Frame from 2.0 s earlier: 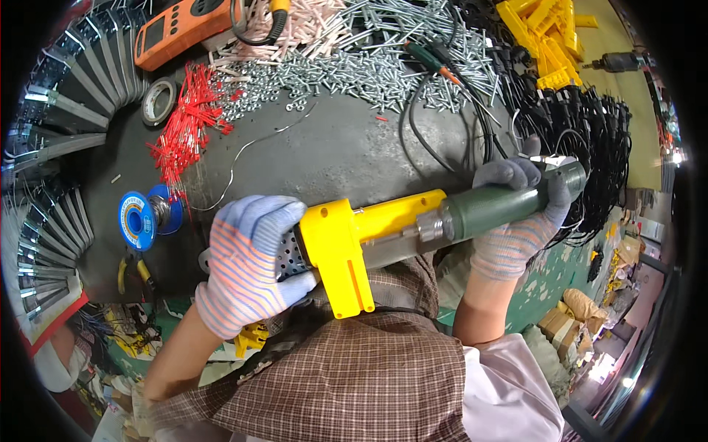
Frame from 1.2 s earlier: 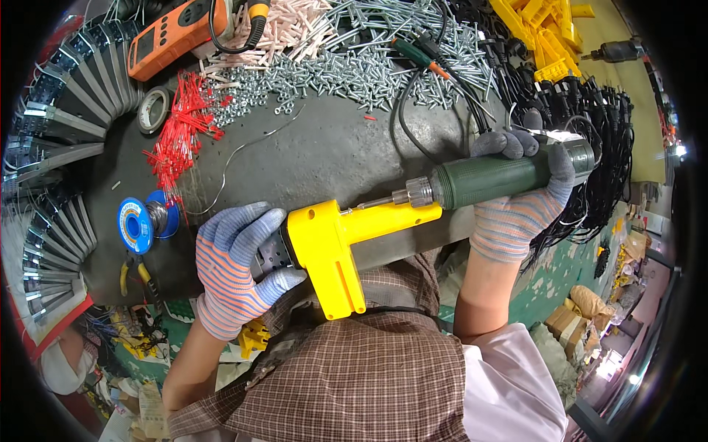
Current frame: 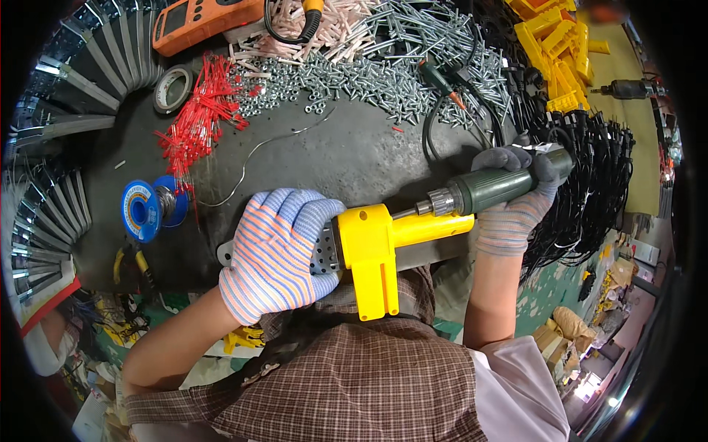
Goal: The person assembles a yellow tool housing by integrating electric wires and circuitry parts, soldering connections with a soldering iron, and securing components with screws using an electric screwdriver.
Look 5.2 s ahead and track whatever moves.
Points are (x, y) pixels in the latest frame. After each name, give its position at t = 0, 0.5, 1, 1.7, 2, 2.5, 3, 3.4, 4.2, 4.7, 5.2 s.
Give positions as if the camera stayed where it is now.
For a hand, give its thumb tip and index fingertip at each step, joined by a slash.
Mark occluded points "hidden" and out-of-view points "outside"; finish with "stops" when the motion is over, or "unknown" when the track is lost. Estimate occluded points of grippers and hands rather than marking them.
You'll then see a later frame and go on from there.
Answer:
green electric screwdriver: (500, 186) (507, 193) (504, 197) (510, 201) (507, 202) (508, 204) (509, 201) (506, 201) (507, 204) stops
left hand: (331, 267)/(335, 208) (291, 126)/(291, 112) (293, 158)/(282, 148) (319, 234)/(307, 232) (317, 235)/(307, 229) (318, 237)/(310, 228) (318, 235)/(309, 224) (314, 235)/(303, 225) (312, 233)/(305, 224) (311, 237)/(310, 226) (316, 238)/(316, 224)
right hand: (545, 160)/(533, 150) (557, 176)/(538, 143) (558, 181)/(538, 150) (560, 186)/(540, 155) (558, 188)/(542, 159) (557, 193)/(546, 165) (557, 192)/(544, 159) (555, 186)/(540, 154) unknown

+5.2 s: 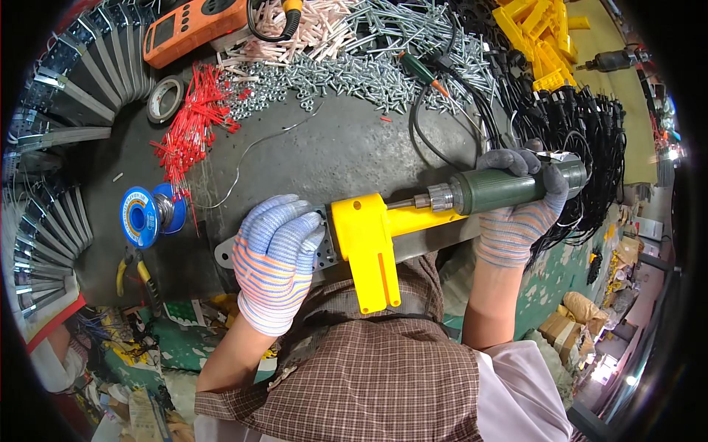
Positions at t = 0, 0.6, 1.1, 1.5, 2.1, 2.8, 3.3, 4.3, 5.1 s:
green electric screwdriver: (507, 187) (507, 184) (509, 215) (505, 219) (503, 215) (504, 212) (505, 215) (510, 208) (521, 125)
yellow heating tool with metal plate and power cord: (361, 228) (361, 223) (339, 217) (337, 221) (335, 220) (347, 217) (349, 219) (358, 215) (242, 239)
left hand: (315, 235)/(314, 220) (316, 232)/(318, 215) (323, 254)/(313, 237) (306, 244)/(301, 227) (286, 107)/(278, 94) (316, 257)/(307, 256) (317, 259)/(311, 255) (320, 257)/(314, 242) (248, 287)/(183, 260)
right hand: (555, 173)/(541, 145) (556, 170)/(542, 141) (552, 198)/(538, 164) (548, 202)/(533, 170) (545, 194)/(525, 162) (552, 195)/(530, 157) (553, 199)/(536, 170) (567, 188)/(546, 159) (462, 140)/(460, 114)

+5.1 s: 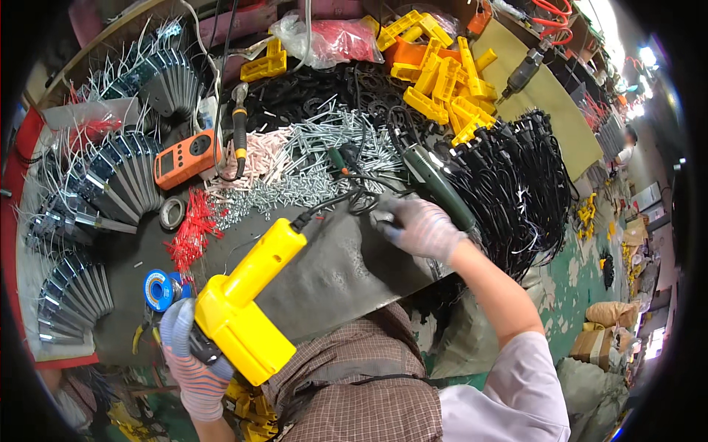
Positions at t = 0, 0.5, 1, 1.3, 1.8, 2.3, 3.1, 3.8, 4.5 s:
yellow heating tool with metal plate and power cord: (230, 312) (235, 296) (259, 334) (269, 326) (269, 310) (298, 292) (258, 308) (258, 308) (246, 329)
sheet of green round stickers: (190, 374) (190, 374) (190, 374) (190, 374) (190, 374) (190, 374) (211, 381) (195, 372) hidden
left hand: (234, 342)/(188, 311) (231, 326)/(187, 295) (246, 356)/(262, 329) (264, 366)/(260, 341) (270, 354)/(247, 340) (169, 389)/(168, 380) (214, 394)/(216, 385) (218, 392)/(210, 383) (235, 350)/(205, 321)
right hand: (386, 217)/(384, 197) (353, 154)/(353, 148) (297, 216)/(293, 202) (191, 129)/(190, 119) (200, 96)/(199, 113) (206, 101)/(205, 110) (220, 389)/(201, 381) (215, 389)/(203, 379) (234, 323)/(219, 311)

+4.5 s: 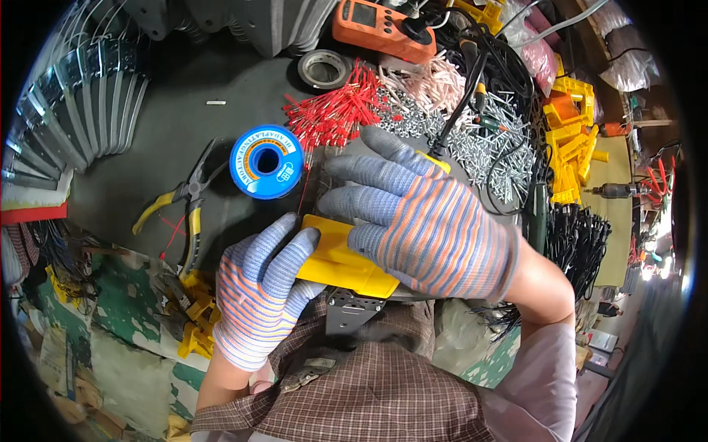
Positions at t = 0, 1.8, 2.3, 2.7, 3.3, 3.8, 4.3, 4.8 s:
perforated metal heating plate with white wires: hidden hidden hidden hidden (416, 261) (395, 267) (417, 269) (405, 269)
black plastic ring gasket: hidden hidden hidden (468, 239) (468, 235) (460, 256) (431, 263) (426, 260)
left hand: (322, 282)/(312, 232) (157, 377)/(156, 371) (165, 324)/(160, 318) (85, 128)/(63, 144) (411, 301)/(420, 272) (438, 275)/(460, 256) (412, 292)/(432, 250) (404, 289)/(422, 230)
right hand: (376, 259)/(370, 236) (534, 113)/(535, 108) (543, 146)/(543, 132) (470, 251)/(479, 230) (476, 251)/(479, 242) (472, 270)/(471, 259) (439, 289)/(447, 277) (424, 287)/(430, 271)

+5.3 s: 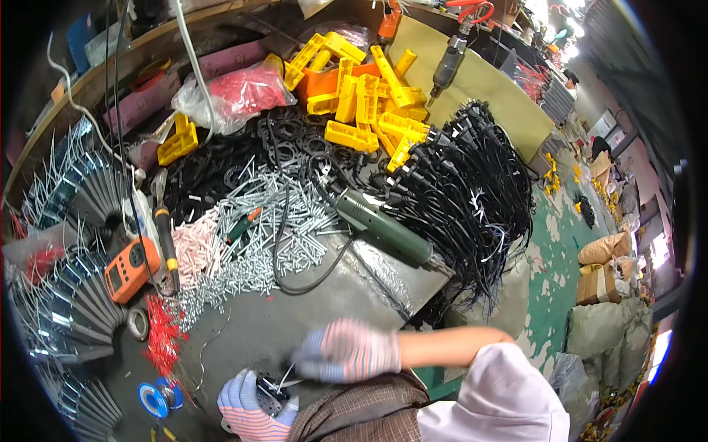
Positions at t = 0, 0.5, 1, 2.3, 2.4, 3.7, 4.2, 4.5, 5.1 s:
yellow plastic tool housing: (368, 105) (350, 96) (253, 339) (271, 369) (264, 372) (237, 359) (240, 376) (300, 363) (288, 357)
left hand: (291, 398)/(252, 373) (297, 398)/(257, 372) (242, 412)/(222, 367) (278, 402)/(244, 392) (271, 405)/(236, 395) (264, 393)/(230, 391) (253, 400)/(212, 384) (269, 426)/(211, 377) (312, 395)/(262, 369)
right hand: (307, 360)/(302, 346) (355, 98)/(366, 96) (300, 373)/(267, 348) (303, 373)/(292, 344) (299, 361)/(288, 334) (258, 361)/(264, 352) (278, 365)/(263, 349) (341, 376)/(313, 355) (312, 365)/(302, 342)

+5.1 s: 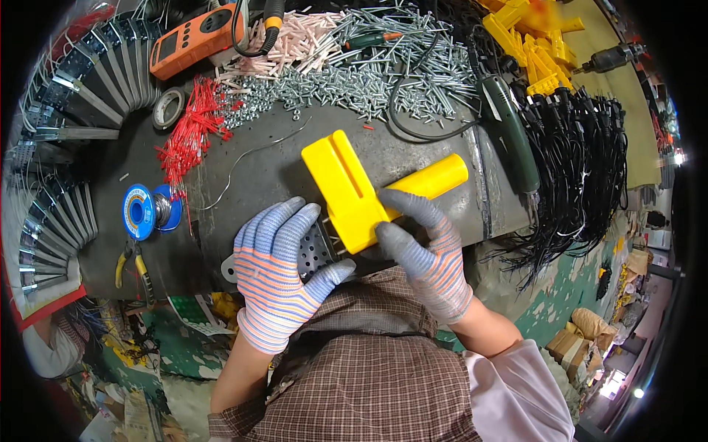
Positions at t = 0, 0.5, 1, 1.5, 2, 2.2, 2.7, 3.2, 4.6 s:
green electric screwdriver: (510, 135) (510, 135) (502, 117) (514, 205) (500, 200) (504, 207) stops
perforated metal heating plate with white wires: (308, 252) (317, 250) (308, 250) (304, 249) (302, 248) (311, 250) (282, 240) (282, 240) (282, 228)
yellow plastic tool housing: (360, 207) (358, 211) (347, 208) (346, 211) (344, 213) (350, 213) stops
left hand: (351, 270)/(312, 209) (351, 258)/(319, 203) (339, 255)/(312, 206) (340, 257)/(317, 201) (337, 257)/(318, 200) (344, 258)/(318, 201) (248, 125)/(247, 113) (264, 157)/(257, 147) (324, 259)/(315, 249)
right hand: (382, 231)/(380, 197) (358, 280)/(389, 207) (501, 143)/(518, 101) (569, 175)/(548, 147) (558, 176)/(535, 149) (559, 183)/(533, 151) (565, 188)/(535, 148) (565, 188)/(537, 150) (567, 194)/(543, 162)

